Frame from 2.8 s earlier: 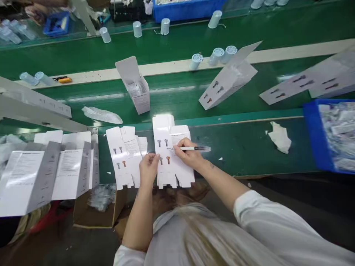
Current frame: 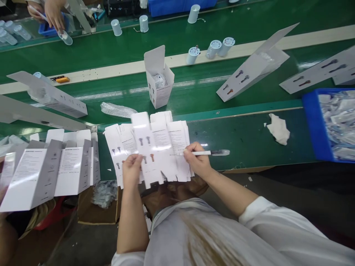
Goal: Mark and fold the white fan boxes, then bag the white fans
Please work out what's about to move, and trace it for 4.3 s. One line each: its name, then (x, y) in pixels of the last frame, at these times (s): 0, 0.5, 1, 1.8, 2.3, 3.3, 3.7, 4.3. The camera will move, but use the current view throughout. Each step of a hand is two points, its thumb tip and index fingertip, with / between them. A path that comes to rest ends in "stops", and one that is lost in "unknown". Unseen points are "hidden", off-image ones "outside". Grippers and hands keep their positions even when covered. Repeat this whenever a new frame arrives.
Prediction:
white pen: (205, 153) (186, 144) (199, 152) (203, 146) (184, 145) (183, 167) (203, 141) (187, 144)
flat white fan box: (154, 149) (122, 153) (122, 153) hidden hidden hidden hidden hidden
flat white fan box: (180, 146) (180, 146) (168, 147) (136, 151) (122, 153) (122, 153) hidden hidden
flat white fan box: hidden hidden hidden (169, 146) (169, 146) (169, 146) (124, 152) (122, 151)
left hand: (141, 156)/(140, 158) (152, 153)/(151, 152) (155, 153)/(154, 154) (125, 158)/(123, 159) (157, 153)/(157, 152) (158, 154)/(158, 154) (118, 160)/(114, 159) (159, 151)/(158, 153)
right hand: (184, 150)/(187, 154) (170, 143)/(176, 145) (177, 151)/(181, 152) (183, 143)/(188, 147) (171, 143)/(176, 145) (169, 168)/(174, 169) (184, 139)/(188, 143) (173, 142)/(179, 144)

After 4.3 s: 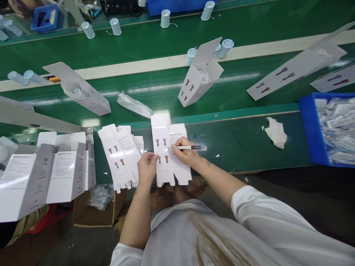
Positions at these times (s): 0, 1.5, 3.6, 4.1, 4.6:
white pen: (186, 148) (187, 148) (201, 149) hidden hidden
clear plastic bag: (135, 106) (135, 106) (103, 105) hidden hidden
flat white fan box: (170, 149) (170, 149) (170, 149) (170, 149) (120, 154)
left hand: (157, 155)/(155, 156) (150, 156)/(148, 155) (81, 146)/(85, 145) unknown
right hand: (172, 146)/(177, 148) (173, 146)/(178, 148) (181, 146)/(182, 147) unknown

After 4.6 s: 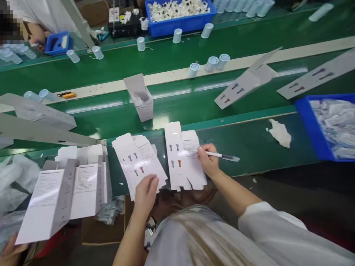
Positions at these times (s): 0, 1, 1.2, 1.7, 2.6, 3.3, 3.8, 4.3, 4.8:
white pen: hidden (206, 154) (204, 153) (212, 165) (217, 149) (204, 152) (205, 176) (205, 165) (205, 154)
flat white fan box: (185, 157) (185, 157) (185, 157) (183, 157) hidden (138, 162) (138, 162) hidden hidden
flat white fan box: hidden hidden hidden hidden (186, 157) (186, 157) (184, 156) (146, 159) (138, 160)
left hand: (154, 175)/(152, 173) (171, 161)/(170, 162) stops

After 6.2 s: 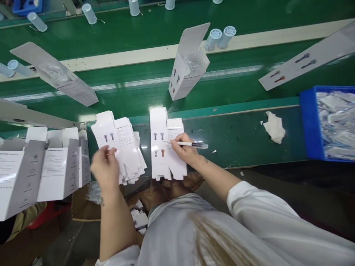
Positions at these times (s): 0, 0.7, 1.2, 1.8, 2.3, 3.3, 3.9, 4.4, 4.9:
white pen: (186, 143) (186, 163) (201, 151) (185, 142) (185, 166) (186, 143) (195, 154) (183, 163) (190, 144)
flat white fan box: (168, 144) (167, 145) (153, 145) (116, 146) (116, 146) hidden hidden hidden hidden
flat white fan box: hidden hidden (176, 145) (176, 145) (166, 145) (118, 145) (117, 145) (117, 145) hidden
flat white fan box: hidden hidden hidden hidden hidden (167, 144) (166, 143) (166, 143) (119, 146)
left hand: (116, 149)/(113, 146) (154, 151)/(152, 153) (141, 152)/(139, 152) (154, 153)/(152, 150) (155, 153)/(153, 154) (122, 152)/(120, 151) (154, 154)/(152, 153) (156, 154)/(154, 154) (107, 157)/(102, 156)
right hand: (171, 141)/(177, 143) (170, 163)/(175, 164) (178, 149)/(183, 152) (170, 141)/(175, 142) (169, 165)/(174, 166) (172, 139)/(177, 142) (174, 153)/(178, 155) (168, 164)/(172, 165) (175, 140)/(180, 143)

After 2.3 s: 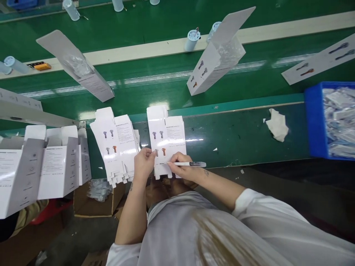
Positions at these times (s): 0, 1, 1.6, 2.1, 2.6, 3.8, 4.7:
white pen: (185, 164) (187, 141) (195, 152) (183, 162) (191, 142) (188, 160) (187, 141)
flat white fan box: (166, 143) (117, 143) (117, 144) (117, 144) hidden hidden hidden
flat white fan box: hidden (167, 142) (166, 141) (166, 141) (118, 144) (116, 143) hidden
flat white fan box: hidden hidden hidden hidden (168, 141) (167, 141) (116, 143)
left hand: (155, 151)/(153, 153) (121, 151)/(119, 149) (154, 152)/(152, 151) (155, 152)/(154, 152) (107, 156)/(101, 155) (156, 152)/(155, 154) (156, 152)/(154, 149)
right hand: (169, 163)/(173, 164) (172, 137)/(177, 140) (174, 151)/(178, 153) (167, 162)/(172, 163) (175, 138)/(180, 141) (172, 160)/(176, 161) (174, 139)/(178, 141)

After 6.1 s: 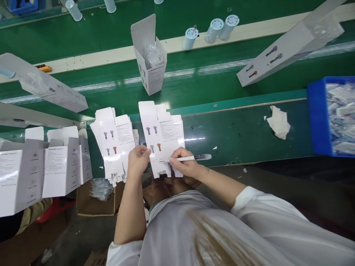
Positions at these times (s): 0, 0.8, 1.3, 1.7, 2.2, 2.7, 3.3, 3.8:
white pen: (190, 158) (199, 150) (186, 137) (186, 137) (186, 157) (186, 149) (186, 140) (195, 148)
flat white fan box: (159, 140) (149, 139) (113, 138) (113, 138) (113, 138) (113, 138) hidden hidden
flat white fan box: hidden (167, 140) (167, 140) (167, 140) (167, 139) (130, 139) (113, 144) (113, 144)
left hand: (151, 150)/(148, 151) (142, 151)/(140, 152) (128, 155)/(128, 151) (155, 153)/(154, 151) (156, 154)/(156, 154) (123, 158)/(121, 156) (160, 153)/(153, 150) (156, 153)/(153, 151)
right hand: (170, 158)/(175, 159) (179, 148)/(182, 152) (172, 136)/(176, 138) (172, 135)/(177, 137) (170, 159)/(174, 160) unknown

